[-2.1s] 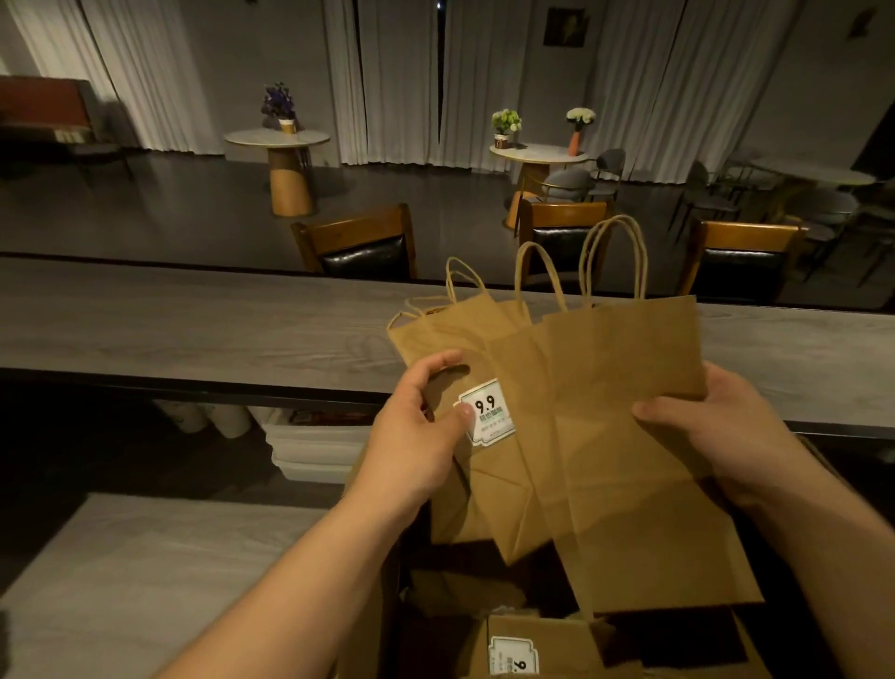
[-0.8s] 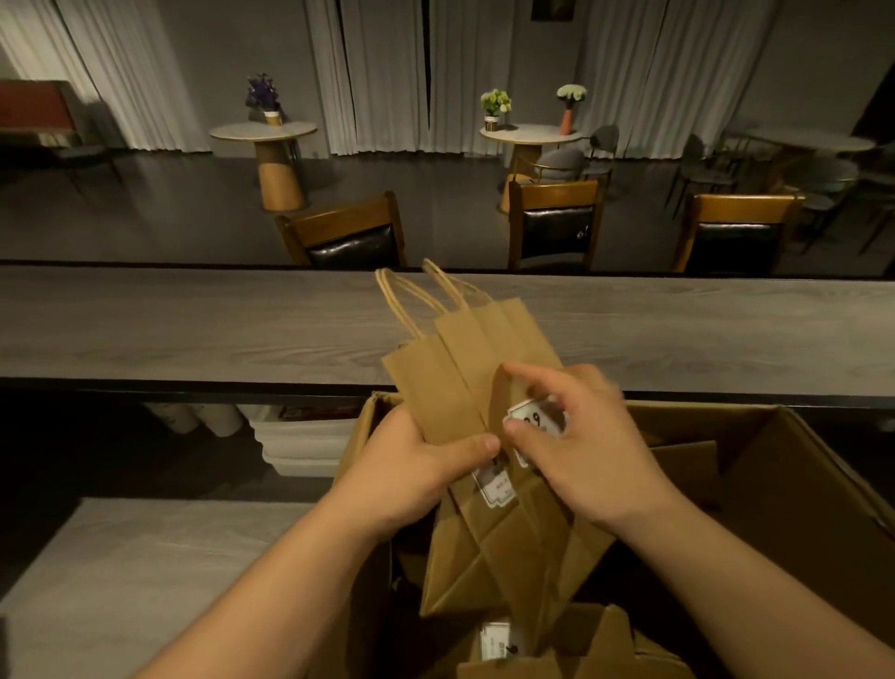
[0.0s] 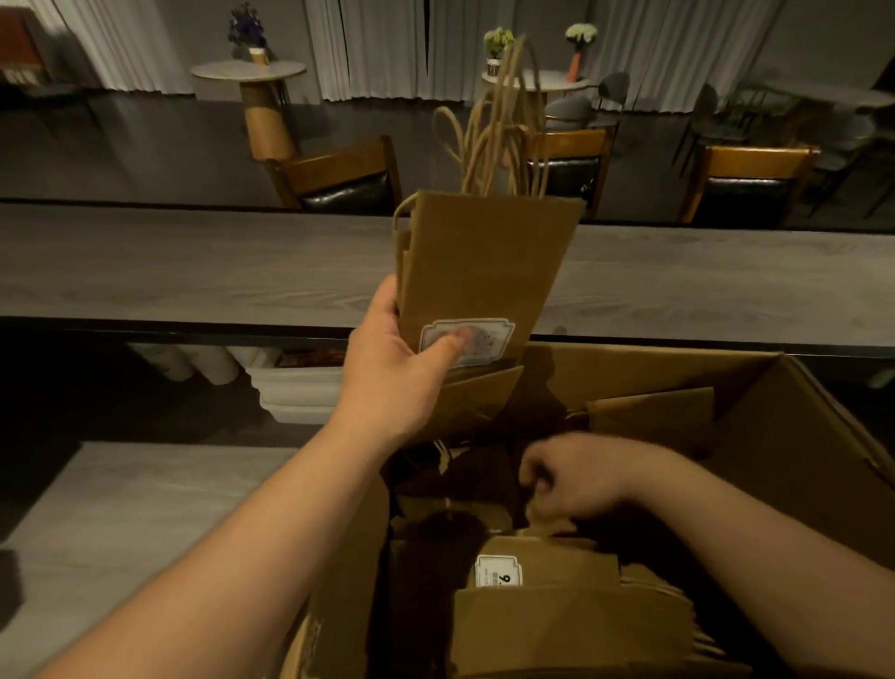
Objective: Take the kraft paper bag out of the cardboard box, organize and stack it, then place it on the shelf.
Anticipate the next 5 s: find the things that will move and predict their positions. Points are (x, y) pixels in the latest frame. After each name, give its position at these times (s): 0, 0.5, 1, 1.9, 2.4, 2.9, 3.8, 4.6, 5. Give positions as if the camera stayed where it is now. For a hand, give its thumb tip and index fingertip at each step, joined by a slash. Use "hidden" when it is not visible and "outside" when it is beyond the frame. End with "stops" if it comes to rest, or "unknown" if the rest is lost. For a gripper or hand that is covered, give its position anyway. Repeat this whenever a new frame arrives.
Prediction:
stack of kraft paper bags: (475, 315) (477, 314) (496, 376) (494, 365) (466, 344) (490, 350) (491, 360) (513, 349) (519, 352)
left hand: (469, 333)/(448, 282) (471, 334)/(435, 258) (504, 325)/(529, 361) (446, 308)/(435, 299) (455, 310)/(448, 299) (448, 312)/(429, 295) (465, 332)/(462, 317) (417, 287)/(426, 290) (451, 310)/(438, 295)
right hand: (531, 518)/(521, 487) (569, 584)/(537, 569) (524, 415)/(498, 393) (577, 319)/(616, 291) (526, 282)/(481, 285) (535, 351)/(521, 327) (508, 355)/(531, 327) (598, 309)/(605, 295) (581, 320)/(584, 302)

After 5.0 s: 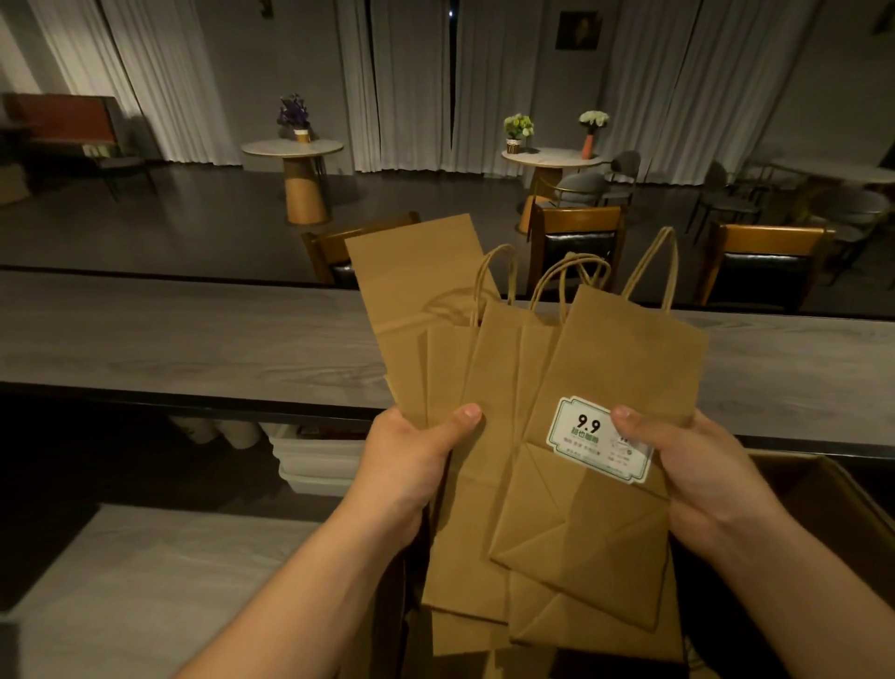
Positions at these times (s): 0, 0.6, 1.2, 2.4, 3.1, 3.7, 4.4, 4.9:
stack of kraft paper bags: (545, 448) (560, 457) (559, 458) (519, 464) (527, 458) (536, 500) (543, 503) (542, 487)
left hand: (477, 404)/(465, 388) (465, 397)/(489, 407) (490, 419)/(486, 403) (492, 430)/(523, 439) (494, 429)/(495, 464) (517, 462)/(544, 494) (523, 519)/(530, 505) (536, 546)/(552, 455)
right hand: (608, 417)/(610, 397) (610, 427)/(606, 408) (610, 425)/(615, 407) (475, 486)/(552, 372) (625, 554)/(619, 549) (567, 545)/(552, 552) (600, 522)/(550, 501) (542, 497)/(537, 510)

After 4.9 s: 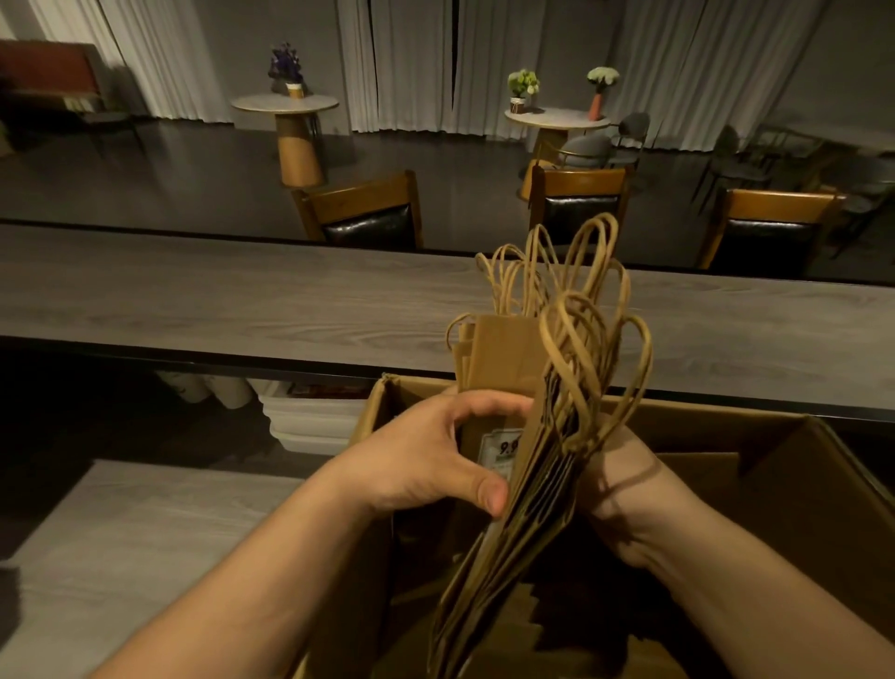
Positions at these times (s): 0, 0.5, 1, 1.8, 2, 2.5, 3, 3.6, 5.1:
stack of kraft paper bags: (524, 441) (507, 429) (503, 443) (162, 346) outside outside outside outside outside
left hand: (516, 497)/(536, 410) (462, 358)/(442, 325) (500, 368)/(446, 300) (295, 293)/(349, 290) (22, 287)/(180, 268) outside/(56, 513) outside/(21, 543) (6, 631)/(30, 583) outside
right hand: (525, 451)/(518, 463) (594, 409)/(580, 402) (560, 386)/(578, 362) (309, 292)/(349, 192) (76, 295)/(92, 220) (15, 534)/outside (52, 597)/(52, 558) (212, 467)/(252, 465) (66, 511)/(125, 527)

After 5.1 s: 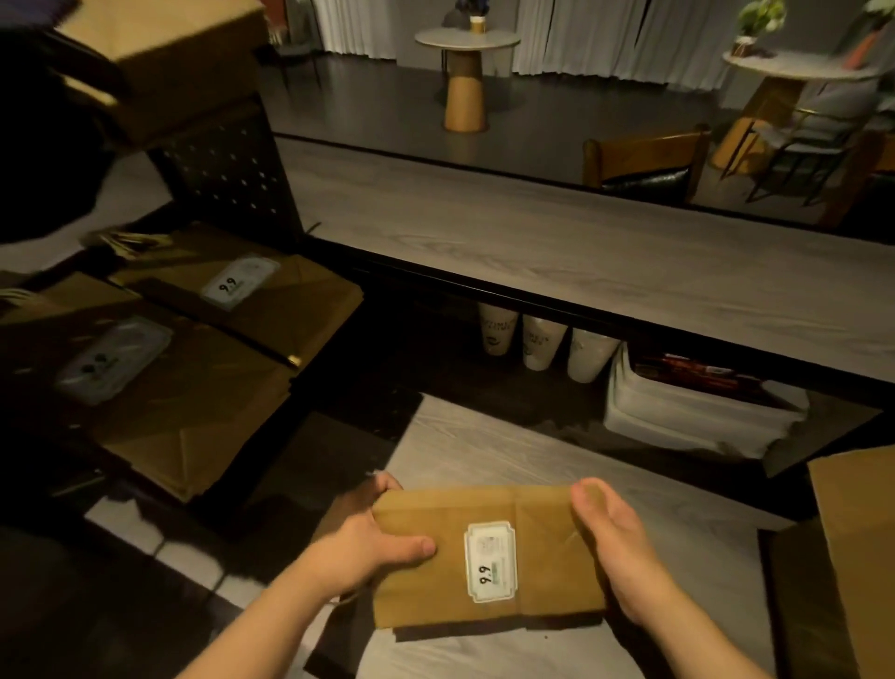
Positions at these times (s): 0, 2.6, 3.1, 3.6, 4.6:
stack of kraft paper bags: (487, 557) (271, 473) hidden hidden hidden
right hand: (561, 474)/(557, 491) (444, 392)/(447, 380) outside outside outside

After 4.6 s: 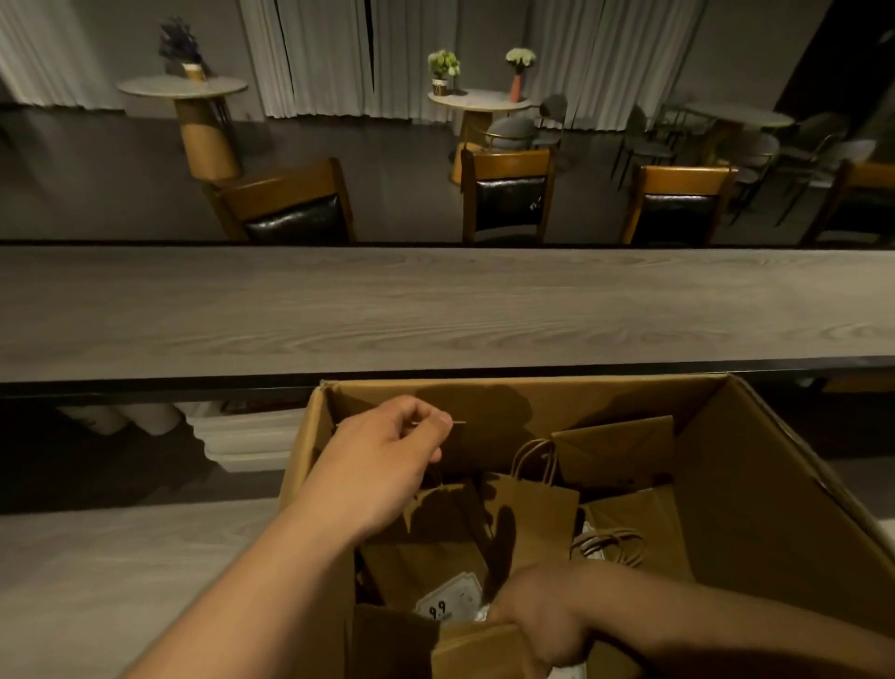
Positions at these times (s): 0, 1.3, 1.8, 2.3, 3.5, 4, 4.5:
stack of kraft paper bags: (489, 647) (471, 427) (471, 431) (468, 432) (441, 432) (463, 424) (483, 417)
left hand: (444, 405)/(453, 419) (426, 410)/(407, 372) (385, 376)/(369, 350) (399, 376)/(384, 350) (409, 384)/(398, 359) unknown
right hand: (531, 645)/(501, 635) (532, 377)/(526, 356) (544, 385)/(531, 369) (530, 398)/(523, 379) (490, 397)/(490, 307) unknown

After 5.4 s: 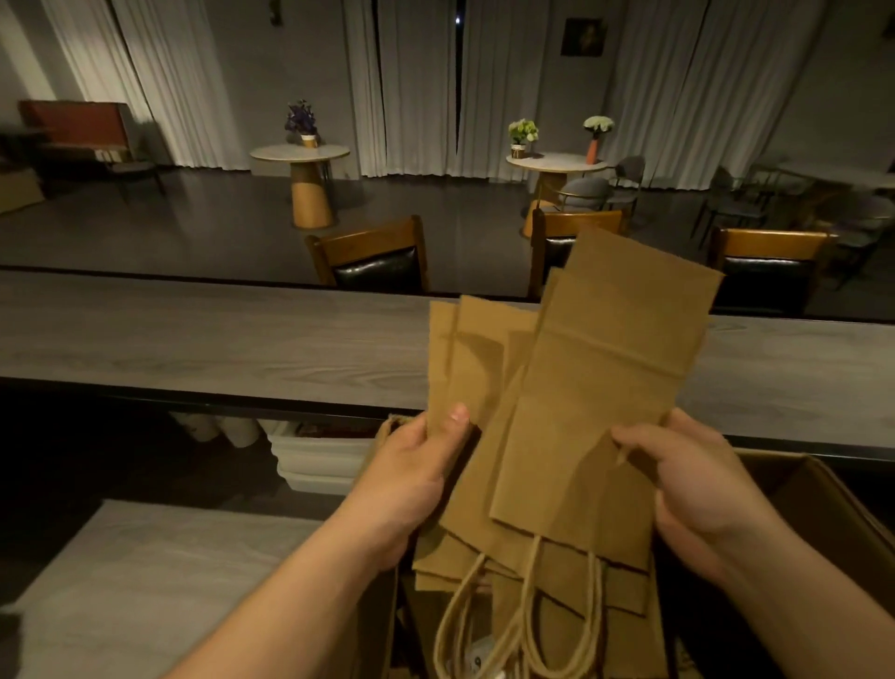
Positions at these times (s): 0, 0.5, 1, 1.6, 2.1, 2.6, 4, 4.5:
stack of kraft paper bags: (559, 434) (575, 481) (534, 417) (500, 432) (480, 425) (476, 422) (493, 444) (196, 407)
left hand: (471, 409)/(492, 418) (519, 539)/(572, 438) (510, 431)/(494, 413) (503, 444)/(459, 386) (492, 431)/(453, 382) (490, 428)/(453, 387) (466, 417)/(384, 335) (117, 370)/(202, 364)
right hand: (609, 427)/(602, 403) (588, 460)/(602, 389) (612, 428)/(574, 438) (530, 456)/(557, 436) (523, 630)/(552, 625) (593, 635)/(579, 597) (505, 411)/(524, 365) (121, 391)/(142, 326)

